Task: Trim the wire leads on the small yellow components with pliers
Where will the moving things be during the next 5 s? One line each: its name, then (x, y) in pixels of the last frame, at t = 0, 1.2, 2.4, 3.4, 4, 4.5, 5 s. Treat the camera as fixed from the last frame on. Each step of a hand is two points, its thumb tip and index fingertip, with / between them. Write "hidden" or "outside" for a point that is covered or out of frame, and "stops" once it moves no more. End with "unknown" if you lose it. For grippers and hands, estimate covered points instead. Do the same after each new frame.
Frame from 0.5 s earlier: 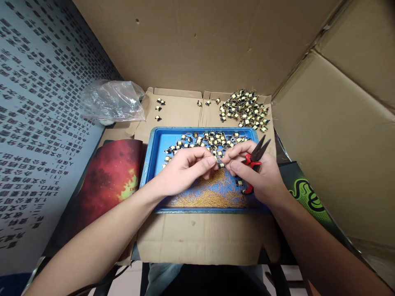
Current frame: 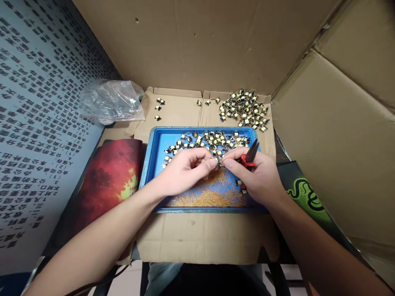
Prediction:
red-handled pliers: (248, 164) (245, 165) (244, 164) (243, 171) (239, 177) (234, 183) (243, 172)
left hand: (221, 161)/(210, 174) (220, 163)/(210, 175) (219, 162)/(209, 173) (215, 169)/(210, 179) (211, 173)/(202, 178) (212, 171)/(204, 178) (209, 164)/(204, 172)
right hand: (225, 161)/(224, 165) (226, 162)/(230, 170) (223, 161)/(230, 169) (225, 163)/(227, 170) (224, 166)/(225, 171) (222, 171)/(221, 175) (226, 166)/(225, 171)

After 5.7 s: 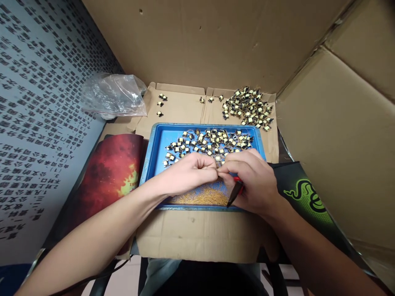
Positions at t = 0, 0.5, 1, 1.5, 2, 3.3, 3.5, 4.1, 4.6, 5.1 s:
red-handled pliers: (238, 185) (245, 167) (245, 168) (246, 167) (255, 164) (242, 172) (243, 168) (245, 166) (249, 164) (250, 158)
small yellow component with wire leads: (218, 168) (221, 167) (222, 168) (222, 171) (220, 165) (217, 178) (216, 176) (219, 163) (217, 160) (220, 158)
left hand: (216, 176)/(205, 180) (223, 169)/(212, 180) (224, 171)/(214, 182) (219, 171)/(211, 182) (216, 173)/(204, 177) (221, 174)/(204, 189) (220, 174)/(202, 187) (216, 167)/(216, 179) (215, 164)/(208, 178) (217, 157)/(214, 171)
right hand: (224, 172)/(221, 175) (222, 169)/(223, 172) (221, 171)/(225, 174) (221, 176)/(226, 176) (226, 170)/(223, 155) (219, 178)/(209, 170) (219, 174)/(220, 173) (223, 164)/(223, 167) (228, 161)/(230, 168) (223, 155)/(224, 157)

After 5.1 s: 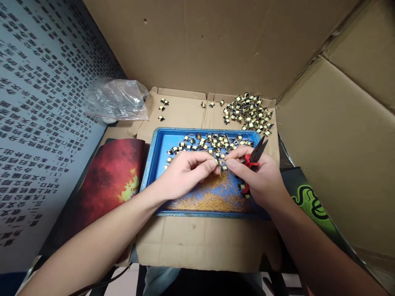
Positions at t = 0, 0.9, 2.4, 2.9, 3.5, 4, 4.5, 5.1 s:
red-handled pliers: (251, 164) (245, 187) (251, 172) (248, 172) (254, 171) (252, 171) (250, 173) (252, 185)
small yellow component with wire leads: (222, 164) (223, 165) (222, 169) (220, 171) (222, 170) (223, 169) (222, 170) (221, 176)
left hand: (219, 163)/(215, 177) (220, 165)/(215, 179) (219, 176)/(213, 189) (216, 176)/(208, 185) (223, 171)/(217, 187) (224, 171)/(217, 186) (222, 173)/(215, 187) (216, 181)/(206, 191)
right hand: (224, 161)/(225, 163) (231, 170)/(227, 170) (226, 173)/(224, 175) (225, 171)/(225, 178) (228, 169)/(226, 172) (232, 165)/(230, 172) (224, 171)/(224, 174) (228, 174)/(227, 176)

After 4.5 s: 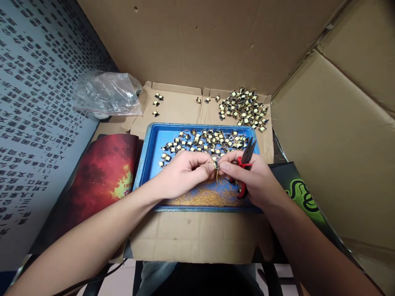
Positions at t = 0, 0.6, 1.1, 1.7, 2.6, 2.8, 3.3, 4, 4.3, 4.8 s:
red-handled pliers: (244, 167) (245, 179) (239, 187) (240, 187) (238, 170) (238, 169) (237, 171) (241, 170) stops
small yellow component with wire leads: (217, 165) (215, 170) (215, 173) (217, 174) (216, 172) (216, 173) (216, 173) (214, 173) (215, 167) (217, 171)
left hand: (216, 168)/(209, 182) (211, 176)/(200, 186) (210, 181)/(199, 187) (211, 181)/(200, 187) (217, 178)/(198, 184) (216, 178)/(199, 186) (214, 183)/(199, 186) (209, 180)/(195, 183) (210, 168)/(200, 180) (213, 175)/(202, 188)
right hand: (218, 165)/(219, 169) (222, 169)/(220, 170) (221, 174)/(218, 174) (223, 174)/(222, 174) (215, 172)/(217, 173) (216, 173)/(218, 174) (215, 174)/(218, 176) (215, 172)/(217, 176) (217, 168)/(222, 174) (220, 166)/(222, 170)

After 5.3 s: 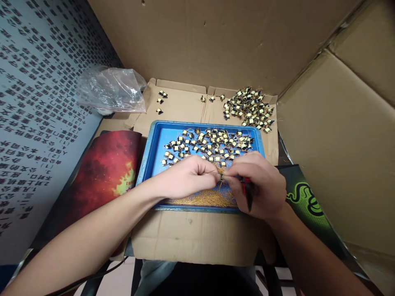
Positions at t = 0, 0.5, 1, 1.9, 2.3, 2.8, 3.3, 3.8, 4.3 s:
red-handled pliers: (248, 189) (246, 174) (244, 172) (240, 181) (246, 174) (253, 170) (255, 172) (258, 165) (241, 154)
small yellow component with wire leads: (222, 175) (223, 173) (222, 175) (220, 174) (220, 179) (220, 156) (224, 160) (226, 156) (211, 142)
left hand: (216, 184)/(203, 188) (222, 178)/(206, 187) (224, 181)/(204, 186) (215, 178)/(200, 184) (205, 190)/(198, 187) (224, 165)/(224, 154) (229, 174)/(230, 151) (223, 161)/(224, 157) (209, 142)/(210, 138)
right hand: (227, 178)/(223, 178) (222, 173)/(222, 171) (222, 175)/(223, 175) (216, 185)/(215, 168) (221, 170)/(226, 178) (234, 156)/(225, 158) (229, 161)/(229, 165) (234, 155)/(233, 160) (232, 159)/(227, 141)

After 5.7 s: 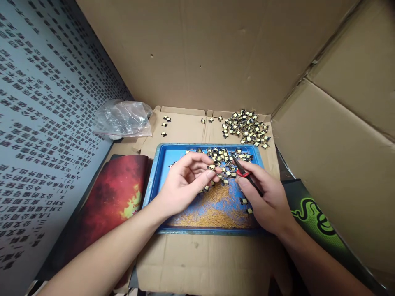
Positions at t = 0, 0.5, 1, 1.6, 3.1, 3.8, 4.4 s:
red-handled pliers: (245, 174) (250, 187) (248, 185) (246, 180) (241, 187) (246, 185) (233, 184)
small yellow component with wire leads: (215, 169) (221, 179) (223, 181) (224, 185) (226, 194) (227, 192) (215, 169)
left hand: (216, 175)/(211, 165) (220, 183)/(219, 179) (221, 186)/(221, 181) (227, 191)/(222, 185) (228, 202)/(231, 195) (229, 198)/(225, 192) (211, 179)/(208, 169)
right hand: (238, 179)/(233, 163) (229, 194)/(228, 186) (232, 188)/(231, 190) (234, 184)/(230, 186) (228, 201)/(233, 198) (235, 194)/(242, 196) (233, 188)/(222, 185)

